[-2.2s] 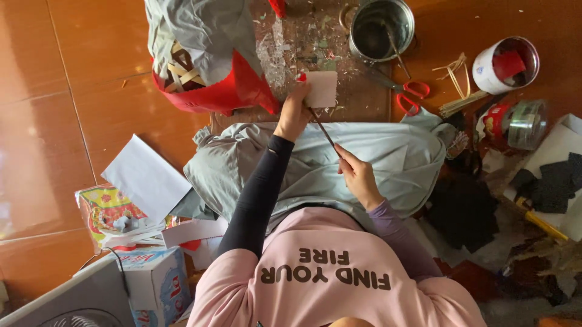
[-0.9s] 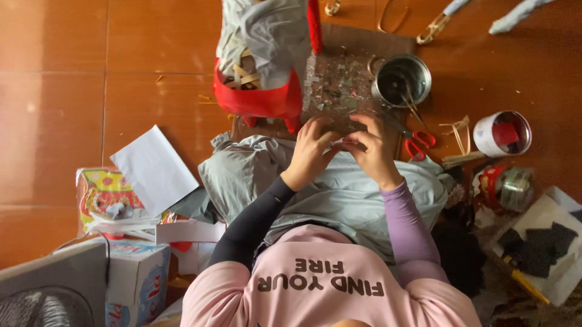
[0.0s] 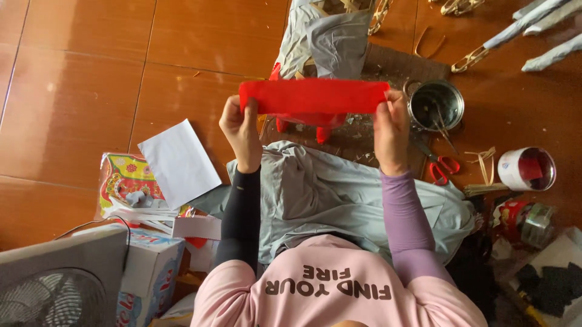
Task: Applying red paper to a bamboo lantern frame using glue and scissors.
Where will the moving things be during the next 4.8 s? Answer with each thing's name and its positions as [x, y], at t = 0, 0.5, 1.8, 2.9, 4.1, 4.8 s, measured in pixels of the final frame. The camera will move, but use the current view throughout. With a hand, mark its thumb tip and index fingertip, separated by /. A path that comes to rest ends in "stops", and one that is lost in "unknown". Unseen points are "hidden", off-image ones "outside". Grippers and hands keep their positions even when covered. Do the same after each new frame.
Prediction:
wide red paper strip with white back: [314, 96] [314, 77] [324, 78] [322, 73] [315, 24] [315, 24]
left hand: [251, 100]/[253, 104] [251, 55]/[254, 76] [273, 53]/[275, 71] [263, 60]/[268, 44] [246, 74]/[263, 64] [193, 140]/[185, 134]
right hand: [377, 102]/[376, 101] [374, 90]/[368, 100] [369, 91]/[367, 80] [367, 90]/[377, 67] [352, 108]/[380, 84] [277, 195]/[279, 194]

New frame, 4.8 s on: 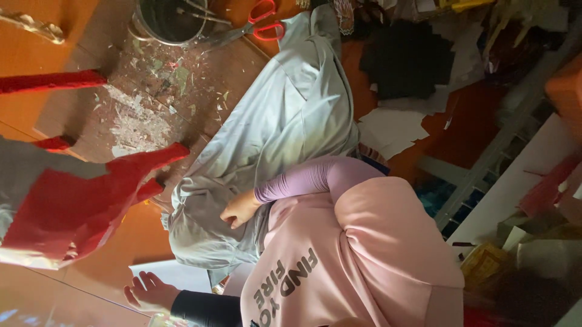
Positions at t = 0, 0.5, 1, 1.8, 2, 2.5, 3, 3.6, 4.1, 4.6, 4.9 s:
red-handled scissors: [247, 29] [247, 29] [247, 29] [247, 29] [247, 29] [247, 29] [247, 29] [247, 29] [239, 26] [239, 31] [295, 10]
stack of serrated red paper strips with white backs: hidden hidden hidden [212, 290] [204, 309] [128, 280] [169, 187] [176, 173] [168, 209] [181, 199] [180, 193]
left hand: [130, 288]/[123, 287] [155, 276]/[150, 278] [192, 301]/[187, 306] [197, 305]/[189, 310] [181, 323]/[174, 324] [118, 280]/[58, 276] [150, 189]/[127, 164] [150, 174]/[155, 144] [133, 206]/[113, 193] [167, 187]/[163, 181] [152, 190]/[154, 193]
right hand: [230, 230]/[232, 223] [256, 246]/[247, 243] [263, 264]/[252, 268] [241, 270]/[232, 273] [240, 272]/[231, 274] [141, 230]/[129, 222] [172, 162]/[156, 143] [184, 168]/[179, 166] [250, 27]/[249, 23] [251, 28]/[235, 20] [300, 12]/[302, 11]

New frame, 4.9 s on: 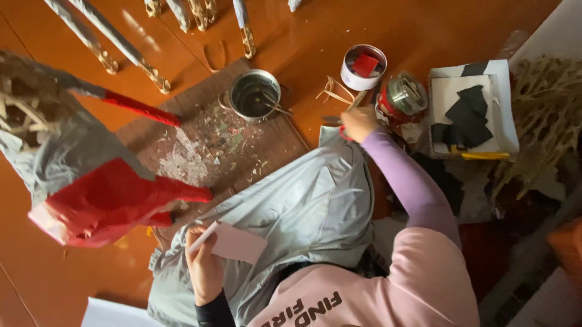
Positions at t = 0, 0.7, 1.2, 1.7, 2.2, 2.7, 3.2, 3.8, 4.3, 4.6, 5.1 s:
red-handled scissors: [346, 122] [297, 247] [270, 269] [268, 220] [257, 293] [286, 258] [292, 253] [291, 263] [282, 265] [290, 254] [329, 104]
stack of serrated red paper strips with white backs: [231, 243] [215, 238] [240, 255] [249, 249] [229, 247] [222, 251] [219, 259] [218, 265] [252, 267] [250, 265] [234, 260]
left hand: [211, 235]/[210, 238] [218, 242]/[192, 213] [242, 266]/[237, 235] [252, 252]/[239, 222] [206, 234]/[230, 216] [214, 263]/[226, 239] [213, 271]/[225, 250] [211, 274]/[224, 257] [249, 277]/[258, 265] [246, 272]/[256, 268] [228, 249]/[239, 246]
right hand: [348, 123]/[349, 122] [313, 276]/[298, 257] [295, 276]/[278, 279] [259, 244]/[259, 217] [273, 275]/[256, 276] [309, 271]/[286, 258] [323, 260]/[294, 257] [324, 266]/[294, 265] [317, 256]/[292, 270] [308, 242]/[296, 263] [320, 115]/[334, 93]

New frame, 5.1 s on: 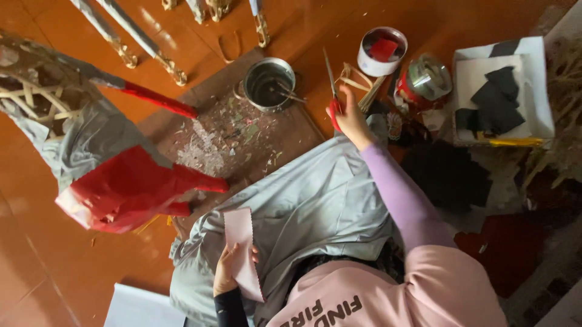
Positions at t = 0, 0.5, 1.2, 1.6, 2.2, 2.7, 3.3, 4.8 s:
red-handled scissors: [335, 96] [328, 99] [335, 111] stops
stack of serrated red paper strips with white backs: [242, 253] [236, 247] [268, 174] [251, 172] [252, 167] [252, 171] [254, 171] [249, 170]
left hand: [236, 242]/[247, 239] [226, 241]/[242, 237] [272, 202]/[276, 190] [256, 189]/[252, 181] [269, 201]/[266, 200] [268, 199]/[264, 204] [270, 198]/[266, 205] [254, 200]/[251, 203]
right hand: [327, 108]/[341, 85] [324, 103]/[335, 81] [262, 151]/[249, 150] [277, 183]/[283, 185] [278, 185]/[278, 184] [282, 190]/[285, 191] [279, 194]/[284, 191] [267, 202]/[264, 194]

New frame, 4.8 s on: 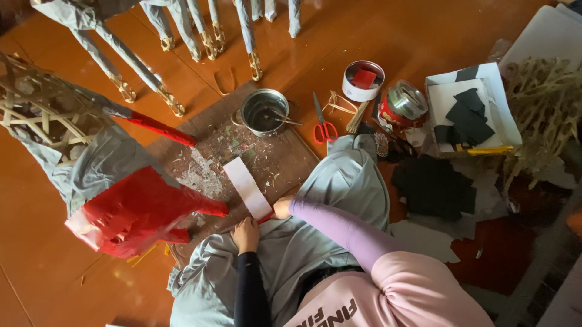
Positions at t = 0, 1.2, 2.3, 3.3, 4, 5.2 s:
stack of serrated red paper strips with white backs: [247, 188] [242, 185] [246, 178] [246, 173] [246, 173] [249, 178]
narrow red paper strip with white back: hidden [265, 215] [270, 192] [295, 157] [308, 138] [305, 140]
left hand: [254, 218]/[252, 221] [255, 213]/[245, 210] [267, 216]/[265, 207] [262, 211]/[264, 206] [266, 208]/[268, 203] [259, 204]/[261, 203]
right hand: [268, 218]/[263, 211] [266, 199]/[266, 192] [267, 193]/[265, 186] [296, 152]/[300, 144] [311, 130]/[308, 126] [267, 192]/[270, 194]

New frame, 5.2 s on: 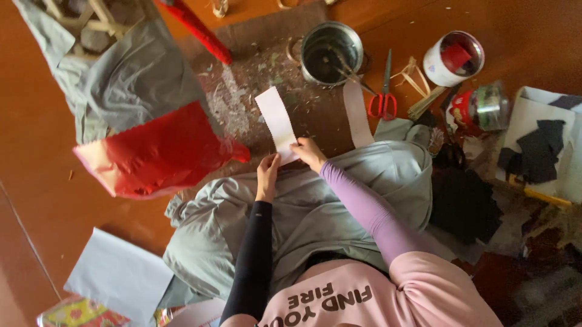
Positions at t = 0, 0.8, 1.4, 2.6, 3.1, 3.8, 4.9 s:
wooden glue applicator stick: [360, 84] [345, 58] [321, 81] [290, 106] [301, 109] [306, 172] [351, 63]
left hand: [278, 155]/[279, 155] [274, 156]/[269, 157] [272, 152]/[268, 152] [283, 155]/[284, 149] [284, 156]/[288, 150] [283, 151]/[286, 152] [281, 153]/[291, 152]
right hand: [289, 146]/[290, 149] [351, 75]/[350, 69] [328, 106]/[326, 97] [313, 122]/[304, 113] [320, 130]/[312, 116] [330, 191]/[321, 179] [263, 105]/[262, 99]

